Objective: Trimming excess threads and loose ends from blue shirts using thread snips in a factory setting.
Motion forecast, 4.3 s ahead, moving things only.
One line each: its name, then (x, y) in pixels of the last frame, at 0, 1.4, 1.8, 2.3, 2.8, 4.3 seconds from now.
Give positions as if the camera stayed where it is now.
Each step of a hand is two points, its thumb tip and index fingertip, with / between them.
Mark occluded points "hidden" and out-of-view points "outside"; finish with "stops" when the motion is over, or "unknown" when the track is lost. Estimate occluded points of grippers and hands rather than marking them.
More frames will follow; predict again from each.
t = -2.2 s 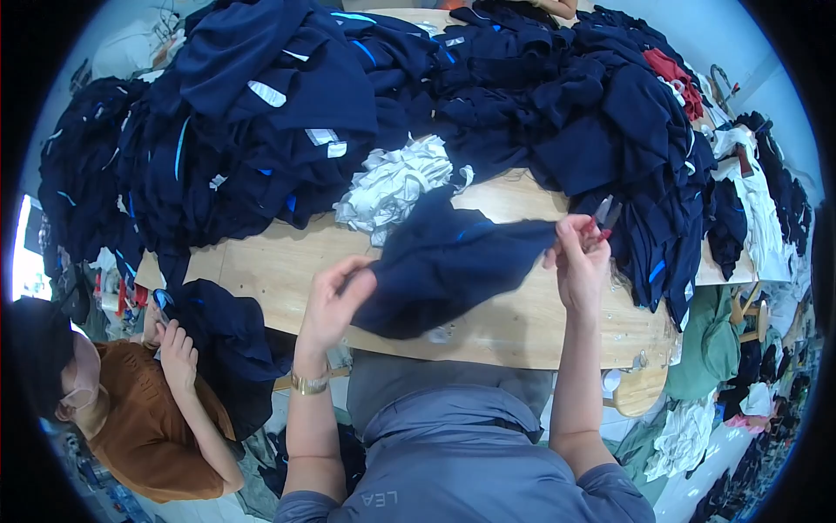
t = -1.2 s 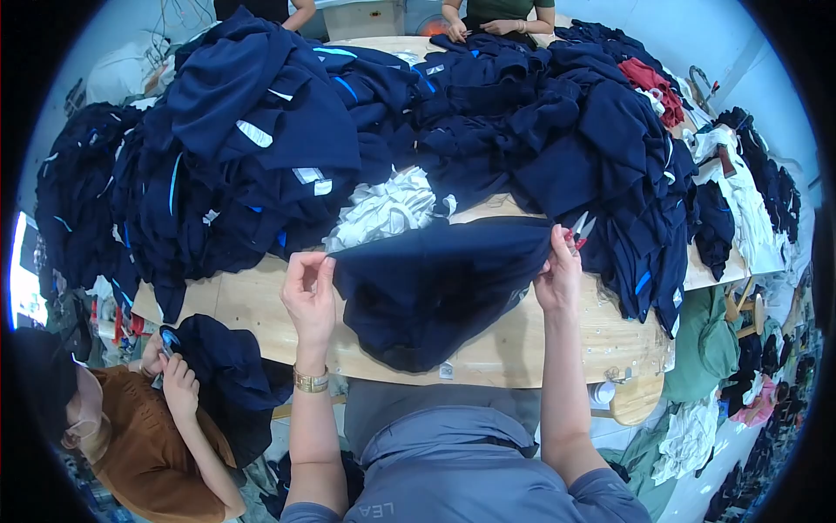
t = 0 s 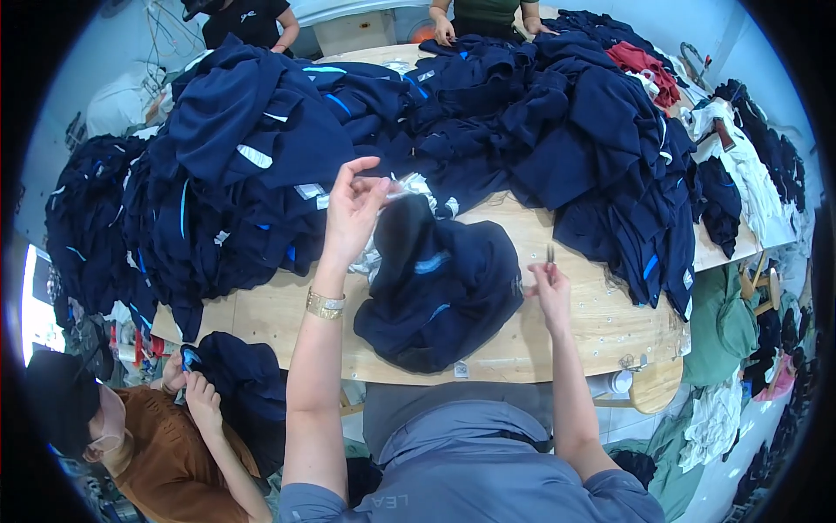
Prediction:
red-handled thread snips: (550, 261) (566, 273) (550, 273) (480, 288) (546, 271) (490, 299)
left hand: (386, 183)/(380, 168) (366, 264)/(367, 261) (442, 291)/(434, 292) (434, 289)/(434, 294) (459, 287)/(470, 274) (435, 281)/(441, 285)
right hand: (536, 265)/(530, 268) (557, 269)/(549, 272) (534, 273)/(530, 276) (461, 300)/(470, 298) (536, 292)/(533, 299) (479, 308)/(501, 295)

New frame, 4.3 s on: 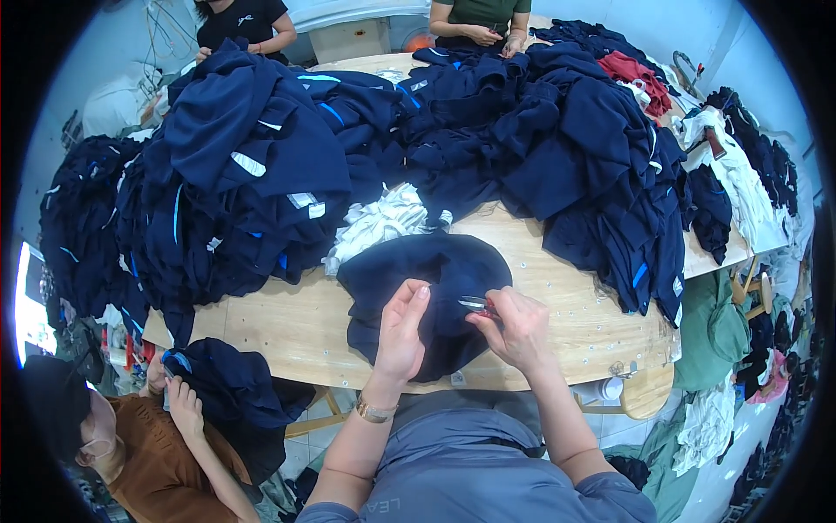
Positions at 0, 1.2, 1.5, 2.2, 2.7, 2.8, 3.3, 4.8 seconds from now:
red-handled thread snips: (481, 307) (487, 307) (483, 309) (512, 268) (494, 260) (488, 267) (475, 296) (457, 360)
left hand: (426, 290)/(432, 294) (431, 295)/(435, 294) (433, 295)/(437, 295) (452, 293)/(454, 295) (423, 279)/(421, 285) (421, 278)/(418, 283) (425, 278)/(422, 284) (413, 294)/(425, 295)
right hand: (469, 317)/(491, 304) (473, 316)/(497, 309) (474, 322)/(496, 310) (485, 290)/(495, 277) (469, 286)/(488, 280) (472, 282)/(490, 279) (468, 313)/(497, 295) (460, 348)/(462, 341)

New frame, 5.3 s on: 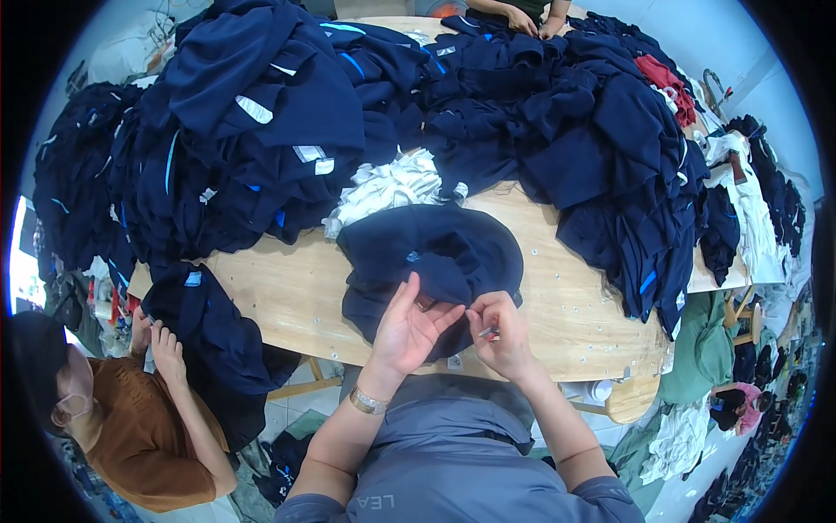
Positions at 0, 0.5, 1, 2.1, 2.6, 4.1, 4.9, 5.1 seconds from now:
red-handled thread snips: (489, 332) (491, 337) (477, 308) (472, 310) (477, 308) (502, 298) (510, 317) (623, 274)
left hand: (411, 276)/(437, 274) (417, 287)/(433, 290) (418, 291)/(444, 286) (424, 296)/(447, 293) (420, 296)/(444, 291) (418, 297)/(445, 286) (450, 315)/(470, 315) (422, 320)/(411, 299)
right hand: (469, 318)/(484, 320) (466, 333)/(485, 327) (464, 320)/(488, 315) (465, 322)/(487, 314) (465, 320)/(490, 316) (476, 307)/(499, 303) (491, 315)/(508, 305) (580, 264)/(602, 273)

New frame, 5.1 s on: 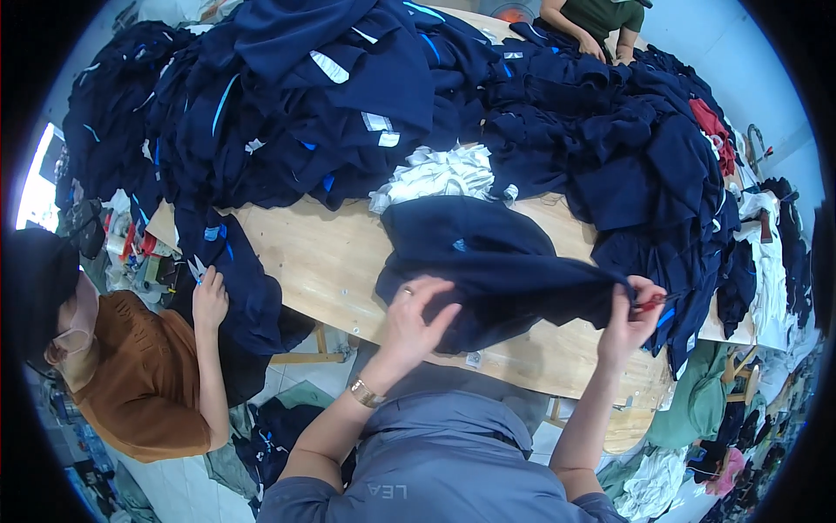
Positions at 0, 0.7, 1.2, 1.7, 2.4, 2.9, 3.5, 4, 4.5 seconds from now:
navy blue shirt: (483, 275) (453, 283) (452, 278) (454, 263) (458, 250) (459, 277) (457, 281) (467, 290) (461, 305)
red-handled thread snips: (650, 303) (627, 245) (579, 283) (597, 303) (586, 289) stops
left hand: (455, 311)/(448, 288) (365, 253)/(352, 243) (332, 275)/(353, 271) (395, 284)/(392, 283) (478, 328)/(449, 277) (396, 236)/(378, 219) (448, 233)/(443, 231) (459, 243)/(446, 216) (450, 244)/(444, 258)
right hand: (615, 285)/(634, 297) (600, 240)/(612, 249) (553, 278)/(568, 285) (576, 294)/(583, 304) (539, 274)/(524, 277) (545, 208)/(543, 194) (490, 245)/(501, 254) (518, 262)/(508, 263) (476, 272)/(493, 241)

